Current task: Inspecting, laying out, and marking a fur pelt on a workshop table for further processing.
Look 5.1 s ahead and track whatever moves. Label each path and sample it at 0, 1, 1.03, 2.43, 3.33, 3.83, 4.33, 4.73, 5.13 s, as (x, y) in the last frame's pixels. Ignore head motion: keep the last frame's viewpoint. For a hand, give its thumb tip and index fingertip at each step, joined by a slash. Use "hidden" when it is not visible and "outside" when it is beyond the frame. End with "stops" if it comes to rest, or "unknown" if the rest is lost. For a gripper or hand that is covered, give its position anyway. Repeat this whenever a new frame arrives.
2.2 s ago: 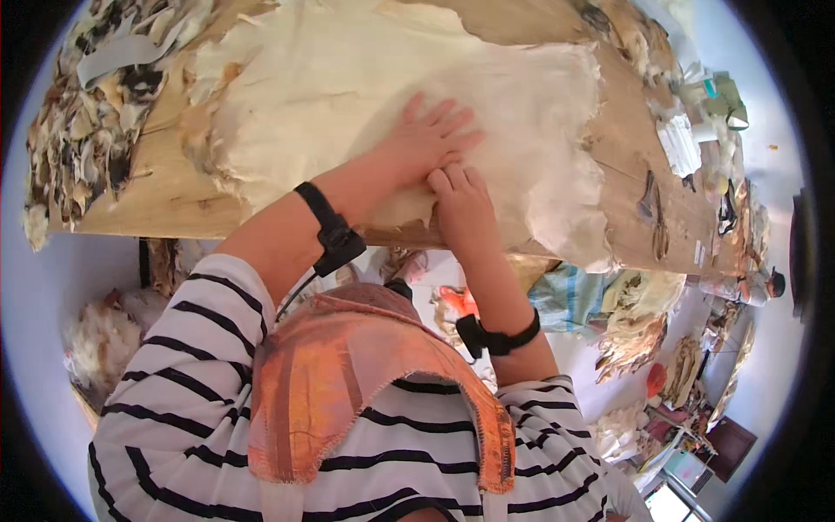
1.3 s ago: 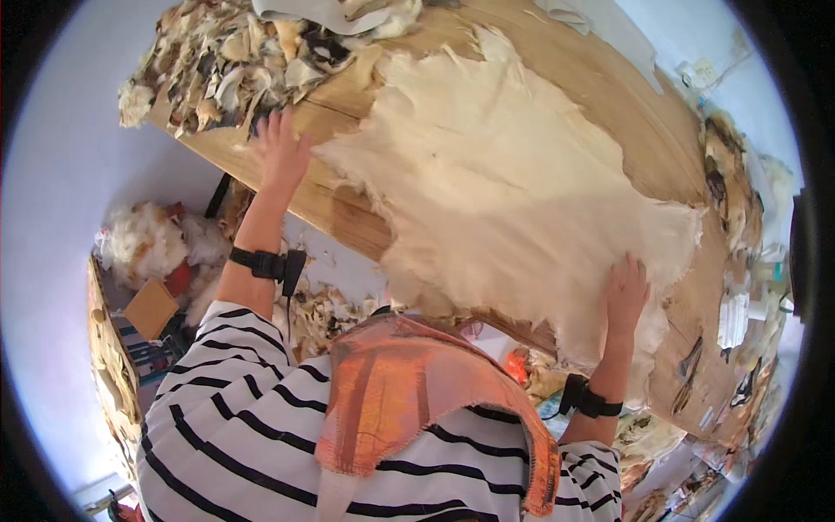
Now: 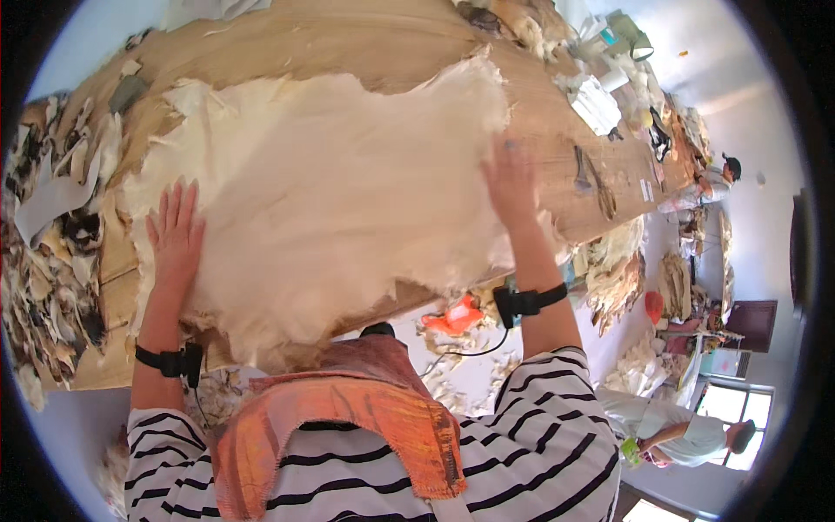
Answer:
large cream fur pelt: (333, 202) (179, 214) stops
gray paper pattern: (215, 8) (215, 8) (215, 8) (399, 113) (248, 194) (342, 156) (383, 180) (397, 184) (378, 193)
left hand: (199, 220)/(192, 185) (236, 47)/(231, 33) (240, 44)/(235, 30) (262, 48)/(269, 49) (314, 326)/(331, 273) (283, 334)/(334, 292) (188, 236)/(166, 224) (208, 255)/(194, 254) (232, 243)/(221, 252)
right hand: (493, 172)/(503, 147) (484, 186)/(480, 155) (485, 188)/(481, 157) (519, 141)/(508, 116) (392, 189)/(388, 168) (414, 177)/(402, 153) (489, 178)/(495, 165) (500, 178)/(495, 164) (512, 175)/(505, 161)

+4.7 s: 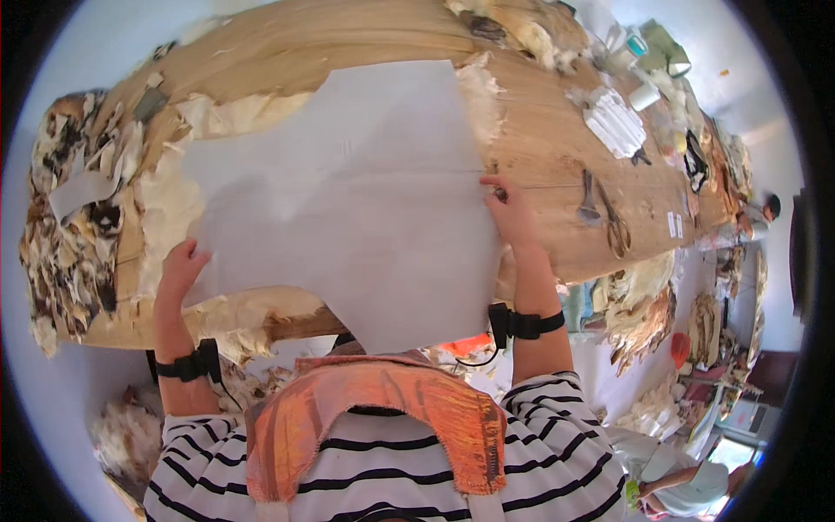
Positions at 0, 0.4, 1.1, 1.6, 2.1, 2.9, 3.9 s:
gray paper pattern: (359, 202) (348, 207) (339, 197) (359, 193) (364, 201) (339, 194) (339, 194)
flat gray stone weight: (149, 104) (149, 104) (149, 104) (149, 104) (149, 104) (149, 104) (175, 90)
left hand: (202, 253)/(192, 250) (220, 244)/(214, 251) (218, 239)/(212, 242) (231, 233)/(214, 207) (241, 233)/(226, 202) (197, 194)/(194, 167) (174, 95)/(170, 88)
right hand: (486, 198)/(482, 183) (502, 195)/(497, 179) (500, 195)/(496, 179) (498, 198)/(493, 182) (484, 198)/(484, 187) (420, 191)/(429, 156) (424, 200)/(433, 164)

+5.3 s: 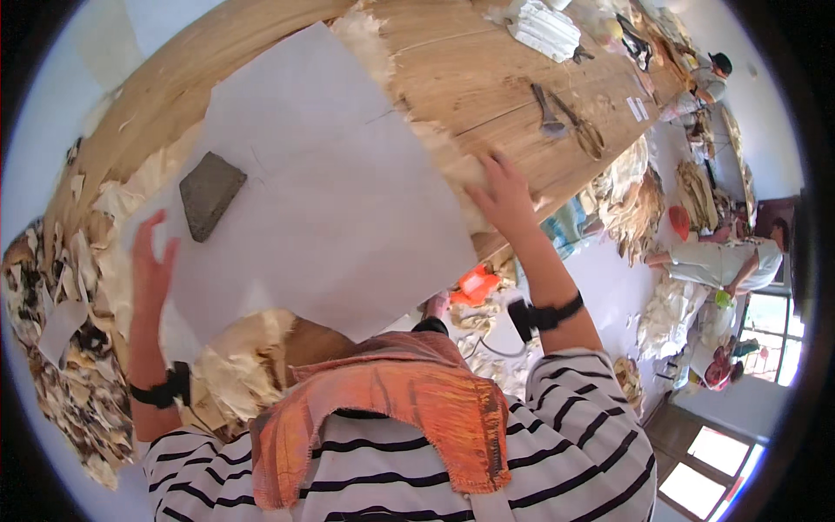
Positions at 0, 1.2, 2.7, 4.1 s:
large cream fur pelt: (241, 365) (241, 365) (241, 365) (322, 199)
gray paper pattern: (307, 202) (307, 202) (275, 136) (272, 134)
wide-bladed fur knife: (547, 112) (547, 112) (563, 90) (421, 115)
left hand: (168, 242)/(160, 215) (443, 284)/(438, 243) (222, 147)/(189, 120) (422, 159)/(415, 156)
right hand: (471, 185)/(479, 156) (572, 93)/(558, 83) (555, 93)/(554, 83) (407, 137)/(398, 149)

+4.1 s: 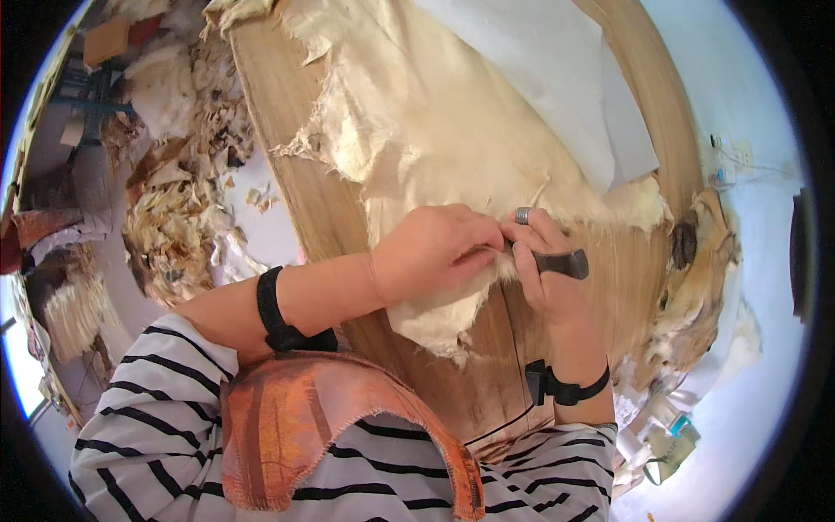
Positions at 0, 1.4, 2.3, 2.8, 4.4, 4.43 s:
large cream fur pelt: (457, 117) outside (620, 216) stops
gray paper pattern: (555, 72) (555, 72) (516, 19) (544, 63) (489, 5) (489, 5)
wide-bladed fur knife: (555, 261) (320, 3) (423, 194) (448, 305) (519, 204) (520, 207)
triangular cream pelt piece: (431, 307) (160, 186) outside outside hidden hidden
left hand: (487, 255)/(492, 245) (85, 331)/(108, 364) outside (377, 38)/(337, 63) (525, 226)/(549, 217) (526, 227)/(550, 218)
right hand: (518, 241)/(505, 226) (294, 22)/(291, 29) (404, 186)/(431, 179) (421, 300)/(457, 300) (526, 276)/(534, 275) (532, 284)/(539, 281)

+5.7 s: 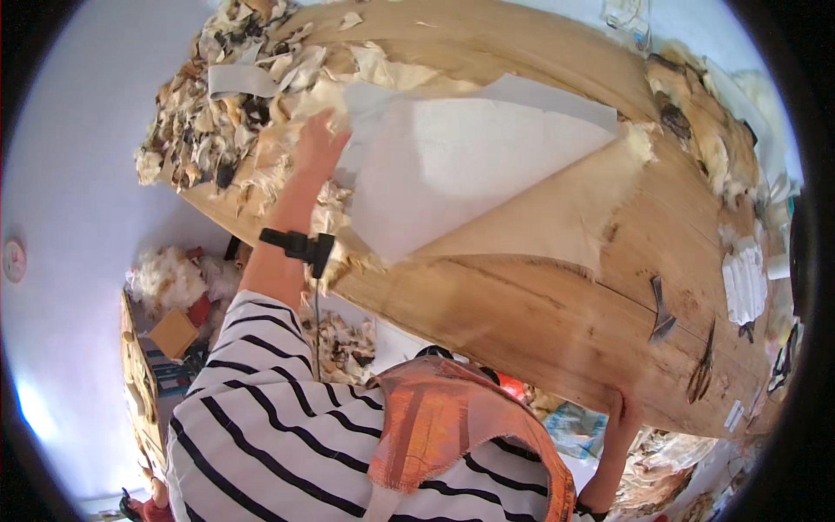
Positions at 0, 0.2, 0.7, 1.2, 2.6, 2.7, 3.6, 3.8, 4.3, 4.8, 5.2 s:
triangular cream pelt piece: (298, 120) (330, 132) (559, 316) (534, 294) (536, 298) (535, 300) (500, 286) (497, 285) (537, 301) (556, 318) (556, 318)
left hand: (342, 130)/(330, 109) (318, 161)/(310, 149) (507, 270)/(516, 212) (476, 248)/(481, 221) (506, 315)/(525, 270) (504, 314)/(521, 270) (457, 279)/(442, 285) (456, 270)/(448, 267) (489, 318)/(525, 291) (548, 327)/(580, 287) (548, 321)/(570, 270)
right hand: (617, 395)/(617, 389) (616, 406)/(617, 400) (635, 363)/(636, 354) (589, 329)/(594, 320) (596, 263)/(603, 263) (597, 260)/(604, 258) (594, 230)/(594, 203) (601, 226)/(600, 206) (595, 280)/(602, 282) (670, 295)/(672, 288) (740, 294)/(739, 292)

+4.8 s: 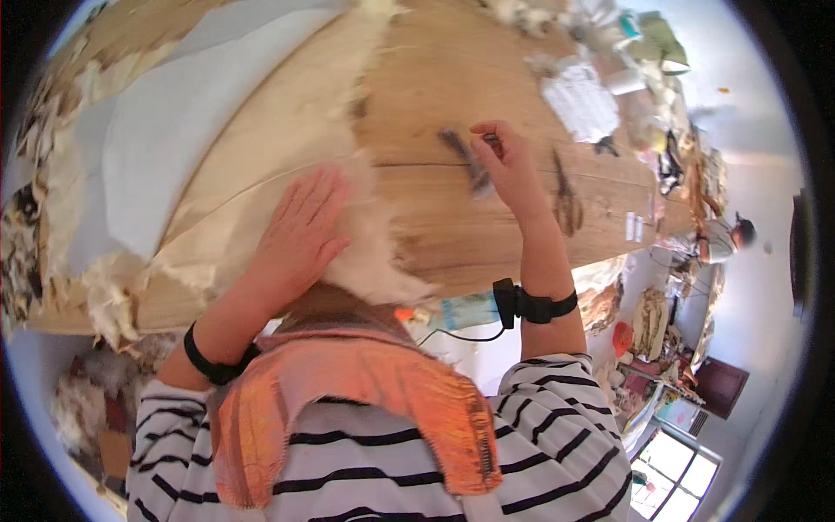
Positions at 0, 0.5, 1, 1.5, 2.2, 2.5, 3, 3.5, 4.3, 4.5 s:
left hand: (337, 244)/(347, 185) (337, 237)/(329, 173) (364, 226)/(357, 161) (183, 135)/(187, 123) (309, 175)/(309, 149) (308, 168)/(306, 157) (307, 162)/(304, 158) (308, 166)/(306, 161) (293, 163)/(295, 152) (300, 166)/(297, 152)
right hand: (477, 142)/(478, 134) (579, 114)/(577, 113) (565, 120)/(553, 112) outside (336, 171)/(329, 141) (332, 166)/(329, 144) (325, 136)/(325, 133) (326, 161)/(315, 140) (318, 166)/(309, 164) (307, 190)/(301, 185)

